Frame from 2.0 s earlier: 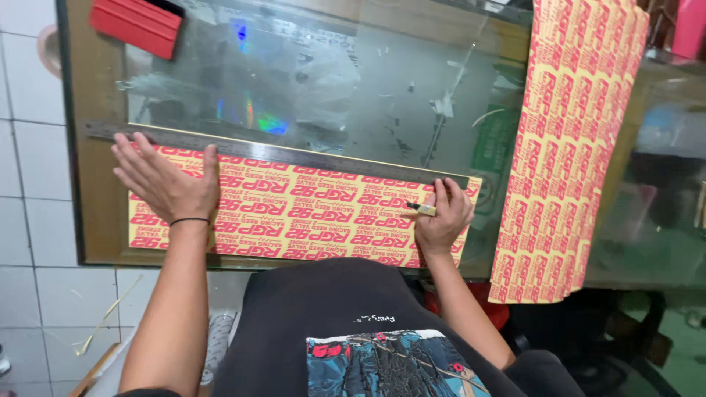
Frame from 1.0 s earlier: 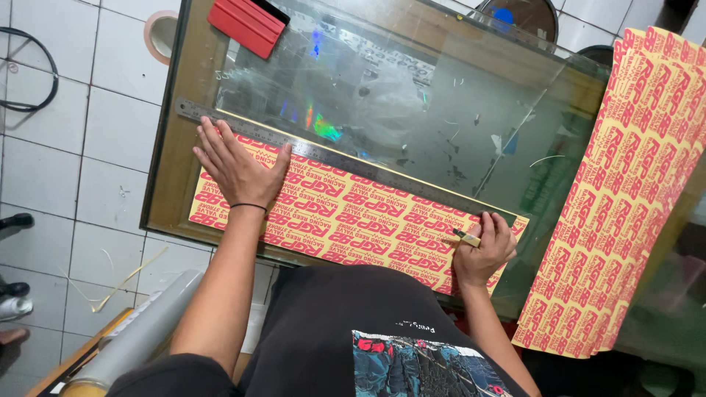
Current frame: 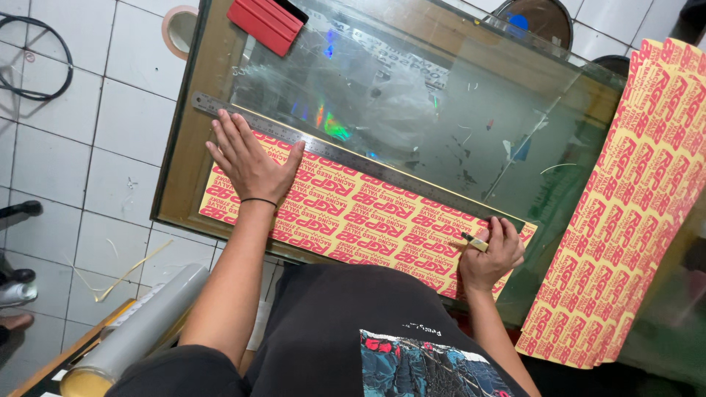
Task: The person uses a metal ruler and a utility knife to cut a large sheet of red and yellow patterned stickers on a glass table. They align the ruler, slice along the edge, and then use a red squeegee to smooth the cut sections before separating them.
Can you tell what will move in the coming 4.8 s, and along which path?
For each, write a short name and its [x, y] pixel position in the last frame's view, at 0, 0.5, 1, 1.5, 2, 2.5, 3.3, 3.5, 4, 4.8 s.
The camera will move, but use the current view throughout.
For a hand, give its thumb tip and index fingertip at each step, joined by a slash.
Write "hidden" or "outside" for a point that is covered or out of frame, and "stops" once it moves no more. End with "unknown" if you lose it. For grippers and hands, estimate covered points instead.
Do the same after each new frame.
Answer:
long metal ruler: [359, 163] [358, 162] [360, 161] [349, 159] [318, 158] [335, 157] [355, 181] [352, 180] [354, 172] [355, 167]
yellow utility knife: [478, 244] [479, 245] [479, 244] [475, 176] [252, 93] [274, 121] [280, 127] [275, 124] [276, 121] [378, 164]
left hand: [305, 144]/[237, 116] [304, 139]/[237, 113] [303, 139]/[237, 113] [309, 149]/[231, 114] [310, 153]/[232, 115] [292, 145]/[231, 111] [322, 159]/[256, 134] [332, 168]/[254, 133] [336, 164]/[255, 131] [343, 161]/[264, 126]
right hand: [486, 232]/[492, 220] [490, 232]/[496, 221] [492, 231]/[497, 219] [454, 173]/[478, 147] [264, 106]/[260, 101] [288, 131]/[295, 131] [298, 132]/[301, 133] [298, 123]/[299, 130] [300, 125]/[300, 127] [393, 174]/[393, 169]

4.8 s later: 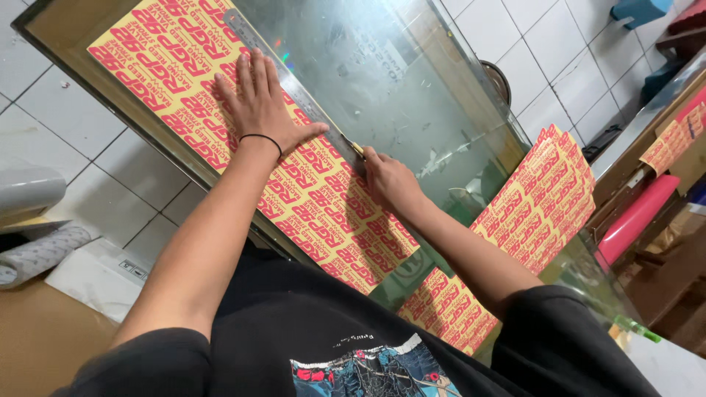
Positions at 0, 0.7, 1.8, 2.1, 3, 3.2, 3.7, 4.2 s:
long metal ruler: [336, 140] [340, 130] [382, 177] [383, 179] [372, 168] [373, 167] [383, 177] [363, 175]
yellow utility knife: [357, 149] [368, 146] [367, 137] [368, 137] [372, 147] [387, 169] [444, 245] [448, 229]
left hand: [329, 128]/[267, 57] [358, 152]/[326, 105] [398, 192]/[344, 129] [398, 191]/[343, 129] [359, 171]/[345, 131] [394, 191]/[344, 129] [399, 196]/[346, 130] [386, 210]/[339, 143]
right hand: [367, 164]/[367, 160] [377, 165]/[376, 151] [376, 146]/[375, 149] [375, 146]/[376, 151] [377, 163]/[378, 158] [387, 188]/[394, 178] [450, 262]/[447, 246] [435, 241]/[444, 231]

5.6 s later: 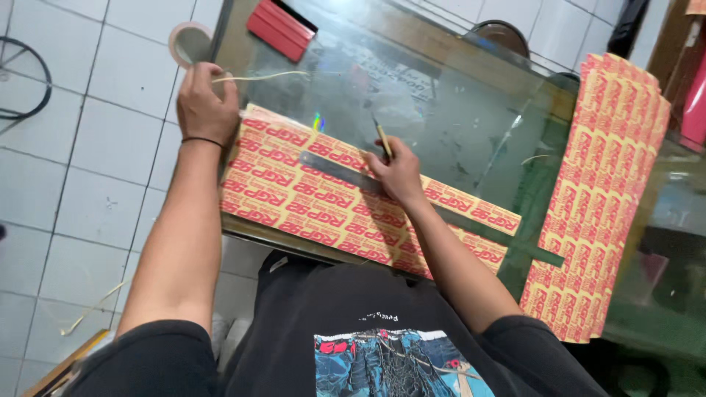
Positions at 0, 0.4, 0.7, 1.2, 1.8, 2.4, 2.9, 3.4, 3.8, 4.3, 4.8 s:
red and yellow sticker sheet: [359, 201] [359, 201] [359, 201] [359, 201] [345, 172] stops
long metal ruler: [436, 212] [409, 196] [409, 196] [421, 197] [458, 145] [468, 135] stops
yellow utility knife: [384, 140] [237, 84] [250, 57] [378, 160] [427, 110] [447, 92] stops
red squeegee: [280, 30] [280, 30] [280, 30] [280, 30] [280, 30] [269, 30] [442, 173] [400, 205] [506, 236] [375, 192] [395, 187]
thin yellow paper strip: [259, 77] [198, 103] [92, 45] hidden hidden hidden hidden hidden hidden hidden hidden
left hand: [225, 76]/[220, 72] [172, 118]/[161, 111] [118, 125]/[124, 140] [170, 129]/[132, 107] [275, 156]/[249, 120] [271, 153]/[247, 117] [285, 154]/[257, 123] [351, 210]/[343, 178] [349, 217]/[339, 187] [236, 184]/[221, 156] [209, 171]/[200, 137]
right hand: [370, 152]/[374, 144] [251, 103]/[251, 96] [241, 75]/[246, 62] [369, 176]/[381, 164] [431, 123]/[434, 109] [274, 56]/[285, 41] [434, 175]/[443, 181] [389, 213]/[400, 207] [499, 239]/[506, 242] [364, 192]/[376, 192] [372, 185]/[390, 188]

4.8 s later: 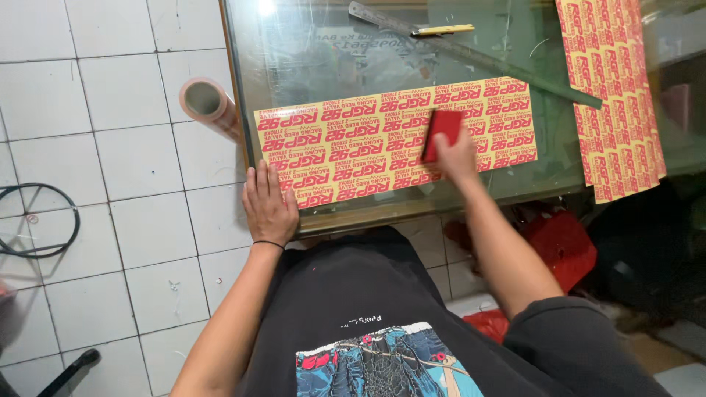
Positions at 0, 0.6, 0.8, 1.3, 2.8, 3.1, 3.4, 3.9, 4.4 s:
red squeegee: [442, 132] [266, 133] [387, 143] [435, 143] [482, 97] [352, 119] [380, 112] [306, 189] [353, 177]
left hand: [290, 190]/[273, 165] [286, 198]/[273, 168] [290, 190]/[273, 166] [321, 185]/[305, 158] [315, 160]/[290, 143] [312, 163]/[287, 144] [267, 161]/[236, 145] [269, 159]/[240, 148] [268, 157]/[243, 145]
right hand: [424, 139]/[439, 135] [267, 147]/[278, 143] [378, 151]/[386, 153] [433, 131]/[427, 144] [473, 99]/[480, 98] [346, 127]/[354, 124] [369, 125]/[375, 124] [305, 202]/[312, 200] [351, 185]/[357, 173]

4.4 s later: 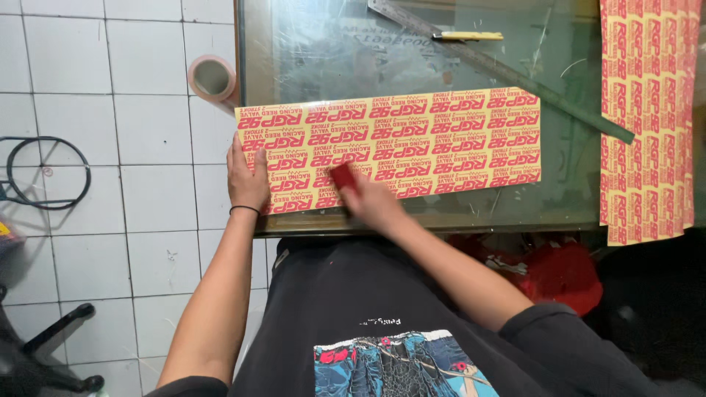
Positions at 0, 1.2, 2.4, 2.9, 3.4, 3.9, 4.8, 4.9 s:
red and yellow sticker sheet: [388, 149] [398, 156] [393, 142] [378, 125] [368, 132] [372, 136] [394, 132] [405, 133]
long metal ruler: [496, 67] [496, 67] [472, 64] [512, 47] [498, 57] [470, 73] [504, 54] [497, 55]
yellow utility knife: [469, 36] [469, 36] [558, 105] [576, 125] [563, 134] [547, 147] [564, 138] [562, 136]
red squeegee: [344, 182] [564, 32] [562, 46] stops
left hand: [260, 150]/[237, 133] [333, 160]/[306, 137] [430, 171]/[398, 147] [382, 158]/[359, 141] [368, 129]/[341, 115] [365, 127]/[337, 116] [435, 139]/[419, 135] [448, 149]/[427, 147]
right hand: [341, 190]/[352, 178] [546, 50]/[571, 27] [554, 116]/[560, 107] [552, 134]/[555, 121] [542, 144]/[545, 133] [529, 155]/[531, 143] [544, 144]/[551, 129] [543, 145]/[550, 129]

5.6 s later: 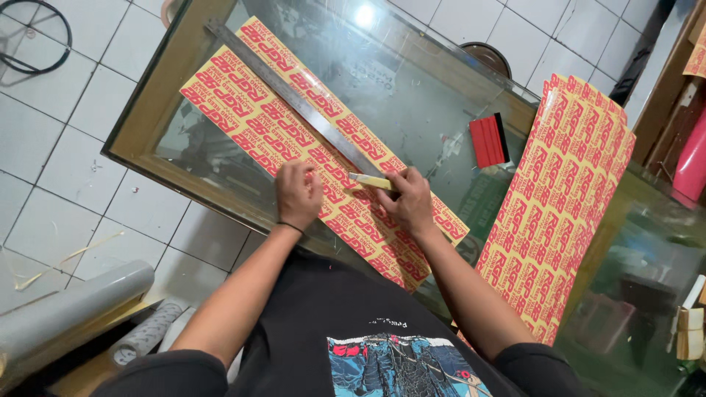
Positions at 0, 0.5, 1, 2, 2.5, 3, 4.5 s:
long metal ruler: [314, 119] [316, 121] [326, 125] [320, 134] [318, 130] [310, 125] [326, 140]
yellow utility knife: [374, 182] [426, 163] [423, 170] hidden hidden [491, 263] [417, 276]
left hand: [316, 175]/[314, 168] [299, 99]/[279, 79] [301, 97]/[281, 76] [289, 99]/[274, 81] [290, 96]/[275, 78] [284, 96]/[269, 77] [271, 75]/[239, 41]
right hand: [376, 189]/[384, 176] [427, 170]/[406, 164] [424, 184]/[399, 185] [478, 241]/[492, 276] [474, 237]/[492, 267] [487, 249]/[479, 277] [419, 268]/[431, 253]

